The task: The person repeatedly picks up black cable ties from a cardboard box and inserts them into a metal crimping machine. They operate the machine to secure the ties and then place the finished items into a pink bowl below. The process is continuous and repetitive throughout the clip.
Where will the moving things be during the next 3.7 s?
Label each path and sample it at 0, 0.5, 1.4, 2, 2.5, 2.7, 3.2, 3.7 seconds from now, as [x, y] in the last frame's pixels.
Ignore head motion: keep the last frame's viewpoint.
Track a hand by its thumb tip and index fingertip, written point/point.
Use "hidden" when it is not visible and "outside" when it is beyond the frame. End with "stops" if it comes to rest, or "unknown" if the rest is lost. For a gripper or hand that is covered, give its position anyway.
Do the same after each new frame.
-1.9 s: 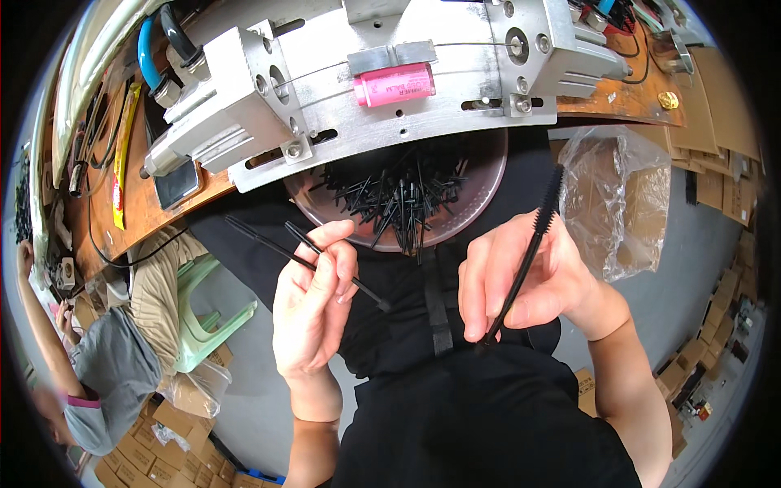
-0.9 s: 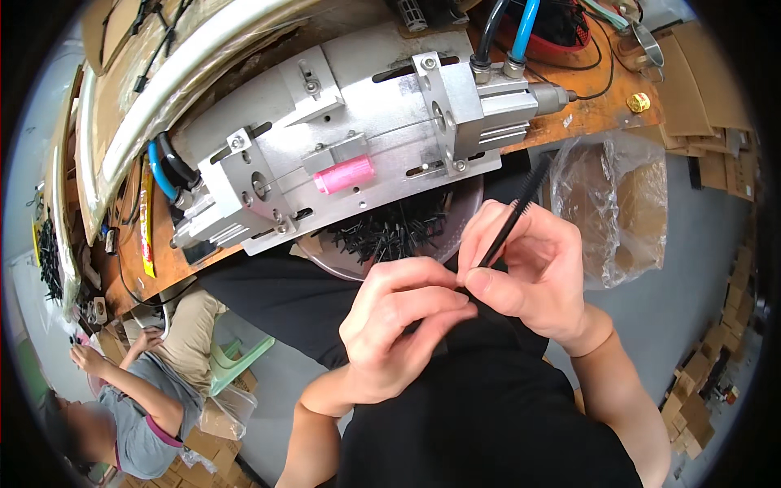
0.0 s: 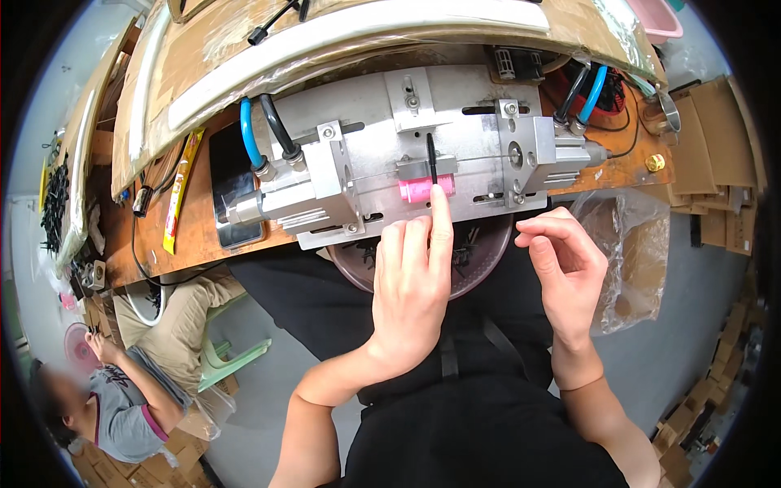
black plastic wand: hidden hidden hidden hidden hidden [327, 18] [308, 38] [226, 1]
left hand: [429, 251]/[436, 187] [425, 251]/[433, 180] [350, 259]/[330, 249] outside [300, 5]/outside [295, 18]/outside [300, 42]/[316, 11] [225, 76]/[229, 30]
right hand: [519, 240]/[519, 224] [517, 243]/[516, 230] [411, 230]/[417, 212] outside outside outside outside outside

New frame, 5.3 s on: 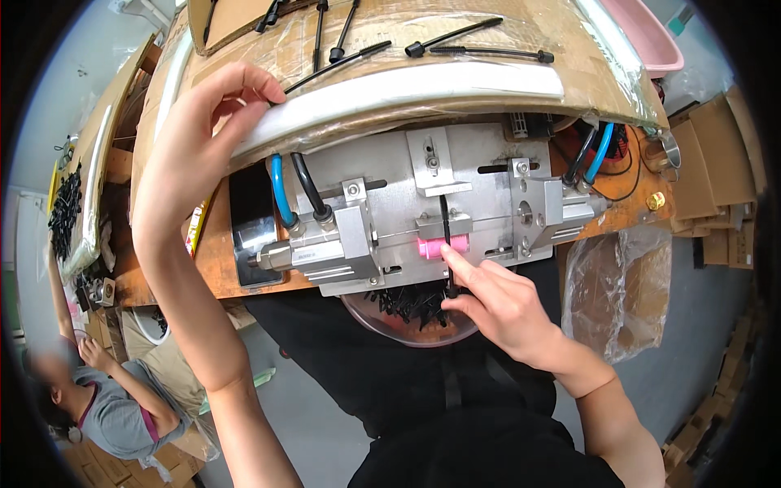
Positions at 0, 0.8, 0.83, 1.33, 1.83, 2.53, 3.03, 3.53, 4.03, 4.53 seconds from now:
black plastic wand: [336, 67] [310, 66] [316, 75] [443, 218] [445, 237] hidden hidden hidden hidden hidden
black plastic wand: [454, 35] [569, 55] [574, 57] [648, 89] [467, 243] [449, 245] hidden hidden hidden hidden
black plastic wand: [491, 52] [491, 52] [491, 52] [491, 52] [491, 52] [487, 42] [589, 52] [610, 164] [519, 223] [445, 235]
black plastic wand: [345, 30] [345, 30] [345, 30] [345, 30] [351, 23] [359, 13] [438, 217] [444, 214] [441, 216] hidden
left hand: [258, 108]/[270, 101] [272, 131]/[278, 109] [272, 143]/[280, 114] [456, 295]/[456, 238] [344, 74]/[360, 24] [347, 63]/[363, 40] [437, 298]/[447, 244] [442, 292]/[453, 237] [440, 300]/[449, 237] [429, 326]/[425, 266]
right hand: [450, 304]/[446, 244] outside [614, 14]/outside [686, 161]/[661, 115] [461, 301]/[470, 251] [552, 47]/[548, 16] [637, 83]/[596, 55] [584, 234]/[597, 202] [508, 285]/[517, 232] [457, 296]/[447, 248]

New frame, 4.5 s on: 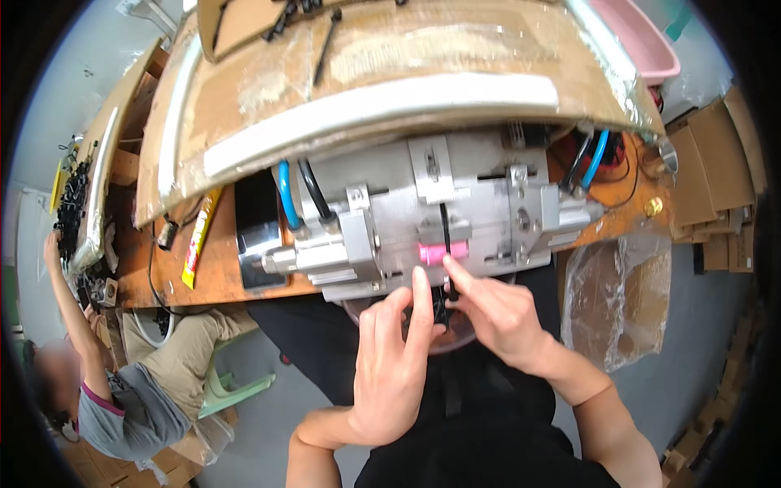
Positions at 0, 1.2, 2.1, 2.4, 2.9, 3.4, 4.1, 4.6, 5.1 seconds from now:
black plastic wand: [326, 46] [307, 101] [441, 223] [449, 258] hidden hidden hidden hidden hidden
black plastic wand: hidden outside [618, 134] [463, 254] [450, 240] hidden hidden hidden hidden
black plastic wand: hidden [408, 68] [408, 68] [408, 68] [408, 68] [408, 68] [367, 52] [347, 102] [450, 221]
black plastic wand: hidden hidden hidden hidden [339, 74] [453, 219] hidden hidden hidden
black plastic wand: hidden hidden hidden hidden hidden [615, 50] [451, 244] [446, 249] hidden
black plastic wand: hidden hidden hidden hidden hidden hidden hidden [414, 37] [636, 46]
left hand: [430, 330]/[428, 270] [313, 117]/[302, 99] [436, 303]/[447, 245] [371, 64]/[403, 29] [325, 151]/[338, 100] [445, 298]/[459, 241] [337, 53]/[356, 39] [371, 185]/[376, 157] [440, 302]/[454, 242]
right hand: [458, 301]/[449, 253] outside [577, 249]/[598, 199] [464, 305]/[465, 260] [496, 164]/[515, 104] [602, 55]/[602, 34] [452, 302]/[447, 257] [434, 31]/[421, 28] [635, 98]/[625, 49]

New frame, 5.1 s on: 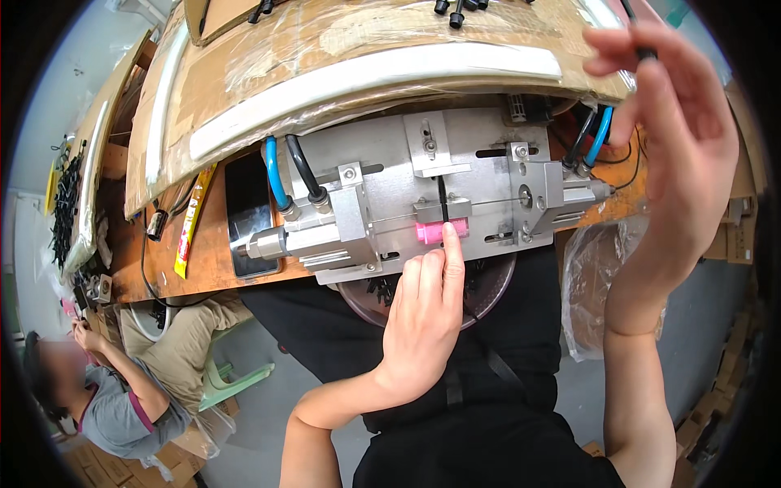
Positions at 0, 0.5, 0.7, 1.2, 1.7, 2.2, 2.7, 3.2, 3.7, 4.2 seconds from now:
black plastic wand: [632, 18] [444, 225] [441, 224] hidden hidden hidden hidden hidden hidden hidden
black plastic wand: hidden hidden hidden hidden outside [434, 210] [432, 201] hidden hidden hidden
black plastic wand: hidden hidden hidden hidden hidden [334, 39] [334, 39] [358, 47] [431, 204] [440, 230]
black plastic wand: hidden hidden hidden hidden [445, 4] [491, 94] [527, 218] [442, 226] hidden hidden
black plastic wand: hidden hidden hidden hidden [338, 31] [338, 31] [338, 31] [338, 31] [338, 31] [357, 38]
left hand: [435, 285]/[448, 223] [429, 309]/[419, 248] [424, 306]/[417, 234] [438, 13]/outside [311, 55]/[324, 10] [428, 297]/[442, 240] [421, 284]/[439, 219] [299, 86]/[314, 70] [428, 286]/[436, 228] [378, 51]/[351, 25]
right hand: [634, 71]/[621, 22] [453, 281]/[448, 237] [450, 285]/[445, 235] outside [459, 11]/[453, 9] outside [517, 246]/[530, 205] [449, 284]/[445, 230] outside [505, 250]/[518, 207]

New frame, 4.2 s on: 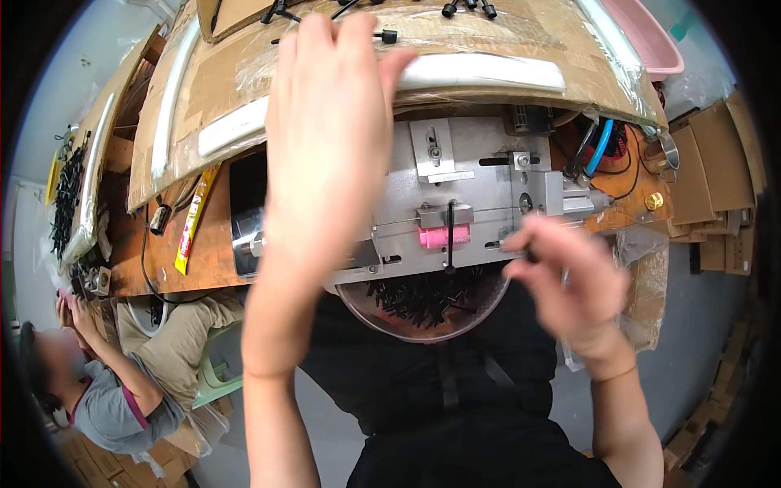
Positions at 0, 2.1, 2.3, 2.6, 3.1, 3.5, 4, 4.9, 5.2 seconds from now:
black plastic wand: hidden [446, 209] [447, 207] [457, 225] hidden hidden hidden hidden hidden
black plastic wand: hidden [360, 28] [360, 28] [360, 28] [363, 84] [445, 205] [447, 262] hidden hidden
black plastic wand: hidden [432, 23] [432, 23] [432, 23] [432, 23] [432, 23] [409, 22] [447, 208] [457, 230]
black plastic wand: hidden hidden hidden [488, 226] [453, 227] hidden hidden hidden hidden
black plastic wand: hidden hidden hidden hidden [487, 22] [478, 132] [461, 235] hidden hidden
black plastic wand: hidden hidden [561, 28] [561, 28] [561, 28] [561, 28] [561, 28] [561, 28] [545, 22]
left hand: [397, 51]/[371, 23] [442, 285]/[451, 233] [443, 283]/[455, 231] [377, 131]/[391, 85] [374, 220]/[374, 122] [455, 290]/[455, 229] [391, 49]/[404, 27] [441, 288]/[453, 229] [426, 76]/[449, 40]

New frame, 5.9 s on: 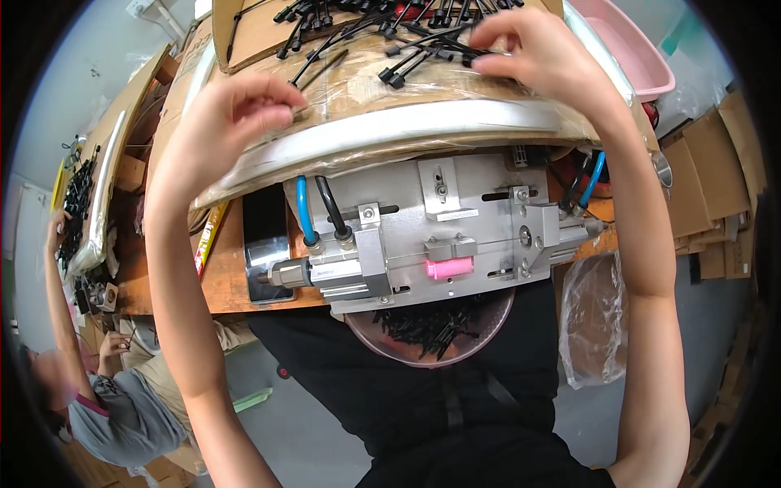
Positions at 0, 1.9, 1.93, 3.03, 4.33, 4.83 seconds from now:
black plastic wand: hidden [435, 234] [440, 252] hidden hidden hidden
black plastic wand: hidden hidden hidden [384, 80] [451, 267] hidden
black plastic wand: hidden hidden hidden hidden [383, 53] [451, 245]
left hand: [285, 108]/[296, 101] [427, 300]/[432, 277] [441, 323]/[447, 298] [392, 138]/[399, 105] [358, 87]/[372, 61] [444, 320]/[457, 265]
right hand: [485, 55]/[479, 38] [488, 83]/[484, 62] [482, 53]/[480, 41] [472, 312]/[461, 253] [441, 62]/[437, 56] [669, 40]/[642, 11]

